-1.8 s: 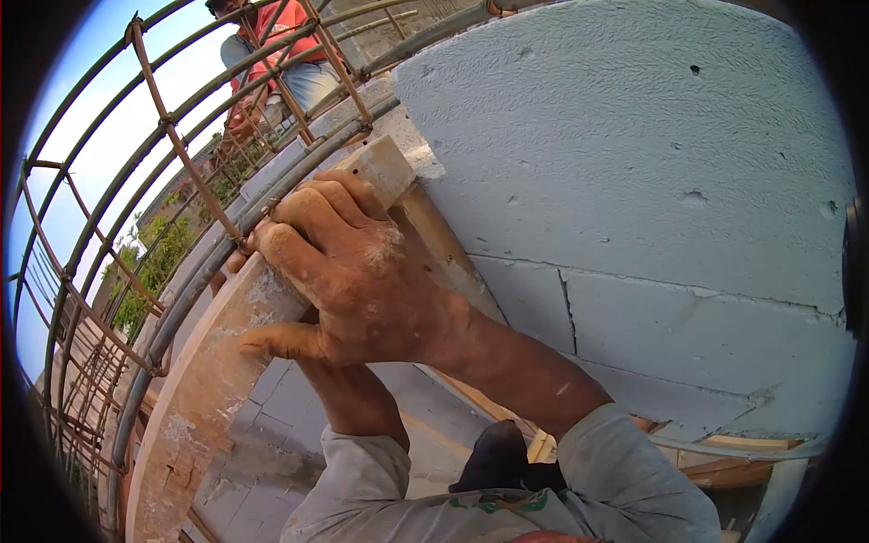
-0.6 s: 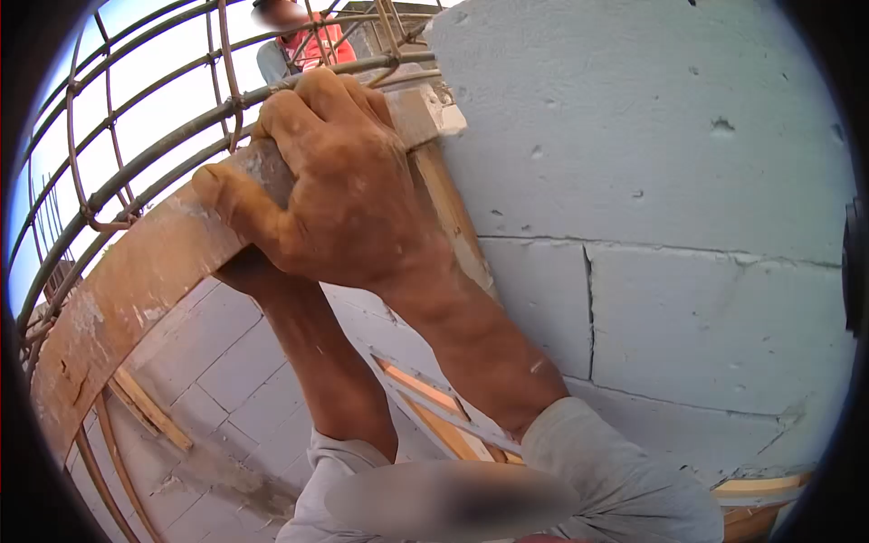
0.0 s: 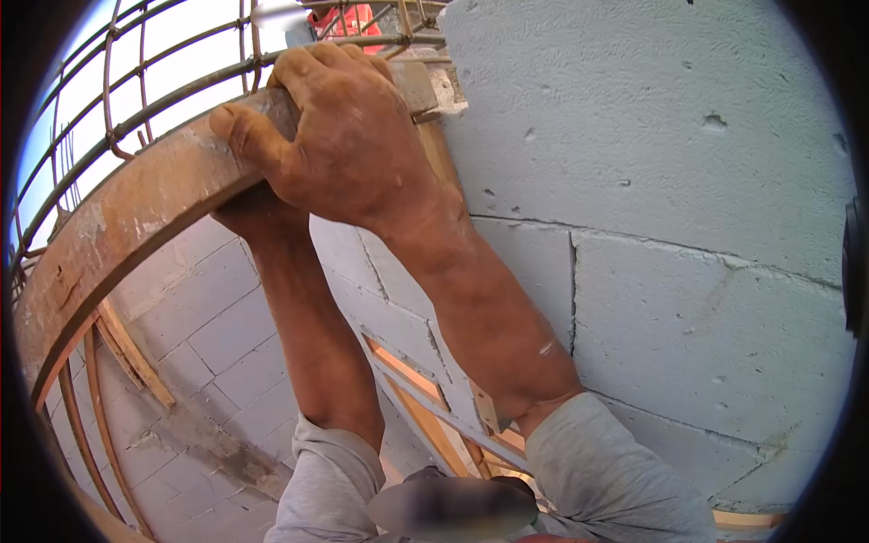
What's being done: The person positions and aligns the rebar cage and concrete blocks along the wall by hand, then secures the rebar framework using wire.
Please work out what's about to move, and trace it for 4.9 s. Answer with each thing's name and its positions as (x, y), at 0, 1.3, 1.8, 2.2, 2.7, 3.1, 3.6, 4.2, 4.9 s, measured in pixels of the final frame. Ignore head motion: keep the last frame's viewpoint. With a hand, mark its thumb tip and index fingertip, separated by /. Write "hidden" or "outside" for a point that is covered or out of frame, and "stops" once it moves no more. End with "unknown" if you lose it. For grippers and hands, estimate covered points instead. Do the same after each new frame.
long steel rebar cage: (414, 24) (414, 24) (414, 24) (414, 24) (414, 24) (414, 24) (414, 24) (414, 24) outside
left hand: (200, 151)/(215, 130) (253, 117)/(289, 106) (302, 288)/(335, 290) (106, 68)/(96, 109) (124, 35)/(117, 49) (150, 47)/(140, 63) outside (361, 40)/(341, 48) (375, 46)/(342, 87)
right hand: (223, 133)/(282, 86) (293, 116)/(309, 113) (292, 112)/(300, 109) (294, 102)/(296, 103) (296, 60)/(281, 61) (432, 8)/(418, 35) (463, 50)/(455, 61) unknown

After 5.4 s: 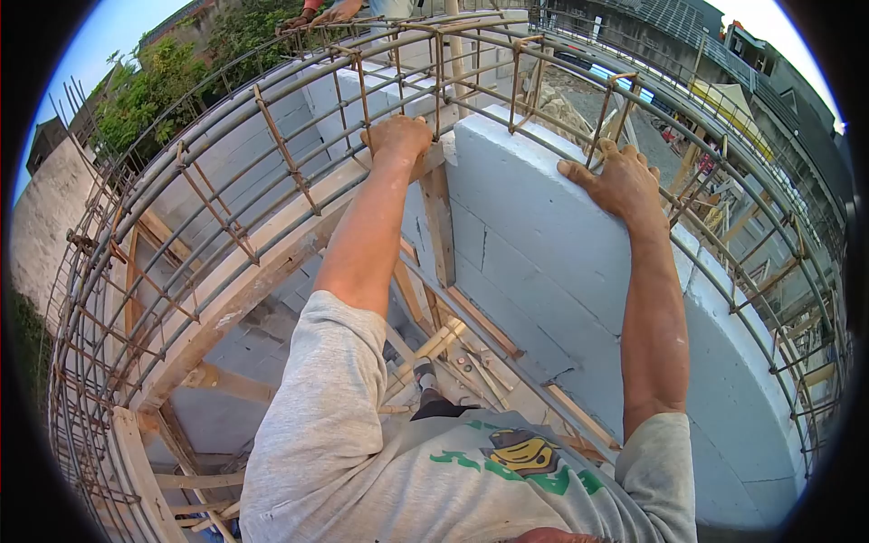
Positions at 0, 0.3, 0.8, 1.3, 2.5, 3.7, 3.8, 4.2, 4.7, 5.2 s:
long steel rebar cage: (665, 163) (671, 158) (670, 157) (668, 159) (677, 167) (677, 175) (672, 187) (674, 183) (665, 167) (666, 169)
left hand: (419, 121)/(407, 131) (419, 120)/(409, 129) (426, 122)/(404, 128) (458, 133)/(431, 112) (491, 173)/(465, 147) (514, 178)/(472, 148) (515, 176)/(473, 147) (509, 180)/(470, 148) (481, 195)/(459, 168) (438, 153)/(425, 141)
right hand: (559, 171)/(604, 154) (562, 169)/(605, 154) (562, 169)/(608, 149) (563, 164)/(610, 149) (581, 105)/(615, 117) (575, 107)/(605, 123) (572, 110)/(606, 120) (569, 115)/(600, 133) (565, 116)/(608, 125) (562, 118)/(613, 120)

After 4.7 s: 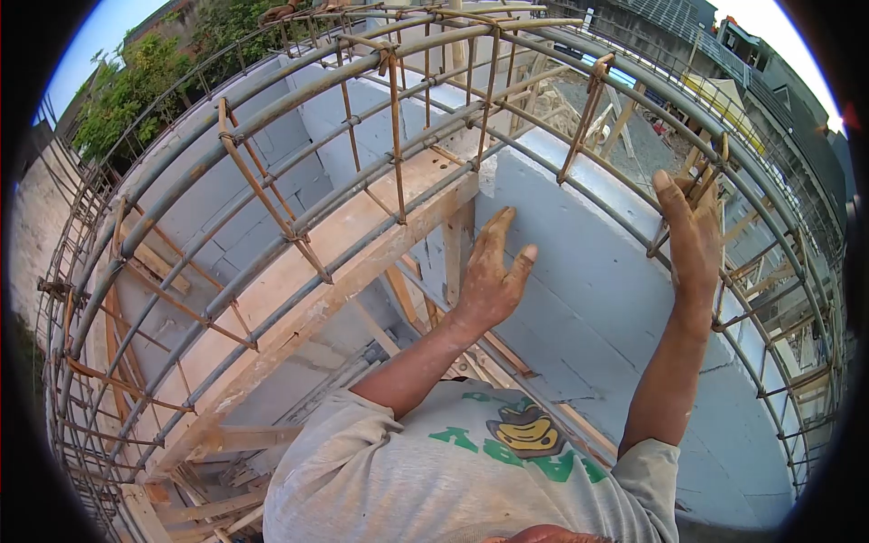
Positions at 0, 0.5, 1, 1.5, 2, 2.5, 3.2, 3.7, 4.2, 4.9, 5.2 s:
long steel rebar cage: (713, 210) (716, 214) (714, 213) (719, 214) (729, 225) (753, 277) (766, 297) (764, 320) (746, 282) stops
left hand: (536, 253)/(504, 209) (489, 201)/(461, 173) (491, 190)/(476, 176) (597, 227)/(591, 201) (640, 221)/(639, 205) (647, 238)/(633, 231) (635, 217)/(619, 216) (591, 187)/(560, 166) (652, 214)/(628, 186) (760, 409)/(767, 363) unknown
right hand: (657, 175)/(685, 178) (655, 179)/(690, 174) (654, 184)/(685, 177) (651, 184)/(690, 178) (653, 184)/(680, 191) (755, 352)/(766, 342) (807, 441)/(808, 444) unknown

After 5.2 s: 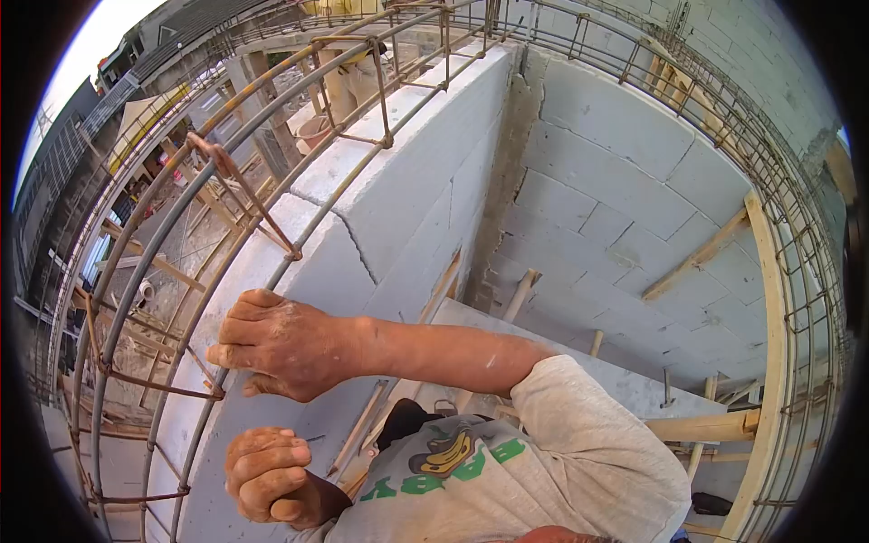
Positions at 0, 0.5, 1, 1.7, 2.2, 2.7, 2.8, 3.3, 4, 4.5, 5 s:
long steel rebar cage: (156, 305) (156, 305) (156, 305) (156, 305) (156, 305) (412, 57) (408, 59) (407, 59) (404, 59) (409, 53) (409, 53)
left hand: (286, 525)/(289, 466) (412, 222)/(410, 203) (421, 141)/(405, 112) (412, 118)/(386, 103) (498, 75)/(456, 54) outside outside outside outside (544, 25)/(533, 12) (544, 44)/(528, 31)
right hand: (247, 397)/(221, 365) (496, 81)/(490, 79) (515, 3)/(499, 16) (504, 8)/(507, 24) outside outside outside outside outside outside outside

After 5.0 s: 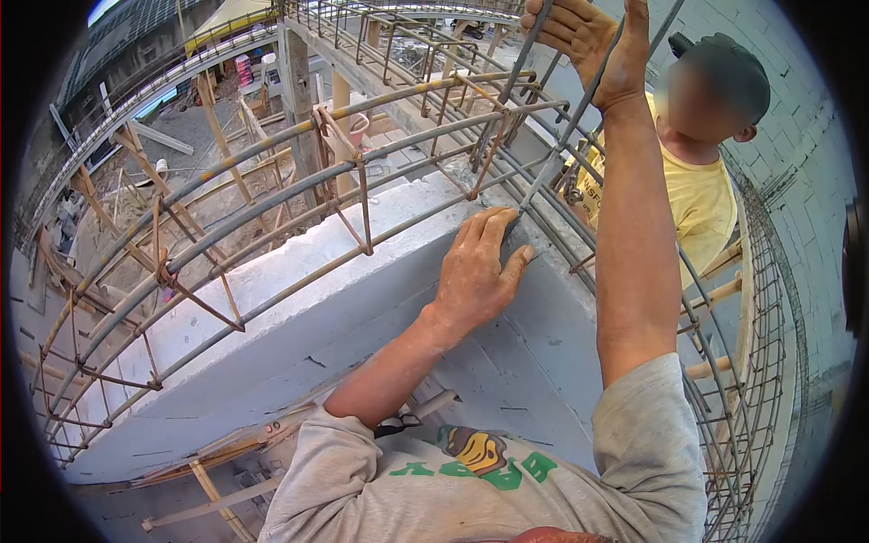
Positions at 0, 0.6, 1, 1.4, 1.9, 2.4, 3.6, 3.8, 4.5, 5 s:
long steel rebar cage: (210, 258) (210, 258) (215, 256) (213, 255) (211, 253) (211, 249) (215, 235) (214, 230) (209, 232) (209, 225)
left hand: (525, 250)/(512, 212) (482, 141)/(407, 118) (470, 160)/(424, 149) (463, 170)/(424, 153) (460, 172)/(426, 155) (461, 172)/(428, 158) (459, 172)/(422, 159) (458, 173)/(422, 159) (460, 165)/(415, 158) (458, 163)/(420, 160)
right hand: outside (653, 5)/outside (649, 3)/outside (570, 85)/(586, 88) (637, 182)/(639, 182) (502, 231)/(503, 205) (712, 300)/(722, 288) (716, 301)/(723, 288) (700, 310)/(712, 296) (704, 315)/(713, 297)

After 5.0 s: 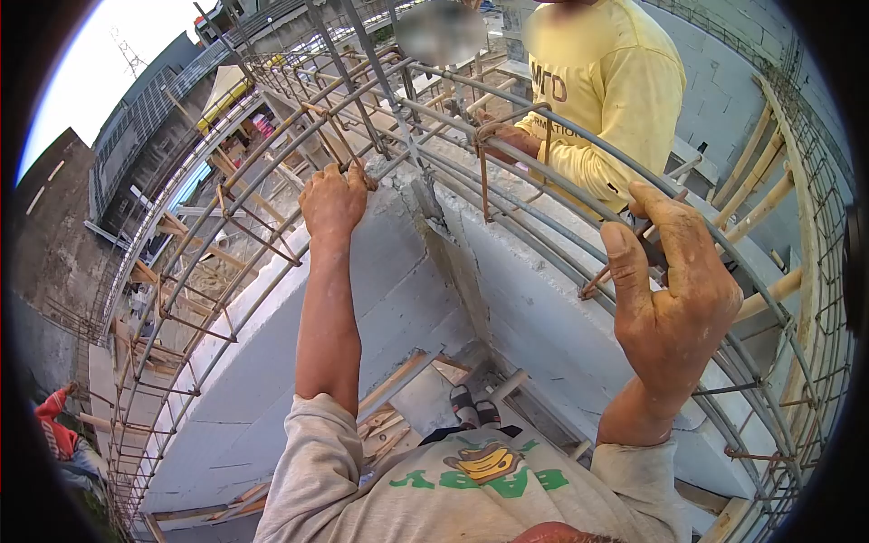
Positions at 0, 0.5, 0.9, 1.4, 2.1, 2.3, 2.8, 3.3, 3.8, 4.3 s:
right hand: (613, 223)/(638, 188) (609, 224)/(640, 194) (609, 226)/(639, 195) (613, 222)/(640, 196) (617, 211)/(643, 190) (618, 210)/(642, 193) (621, 204)/(643, 196) (617, 202)/(640, 196) (621, 201)/(643, 196) (624, 198)/(643, 199)

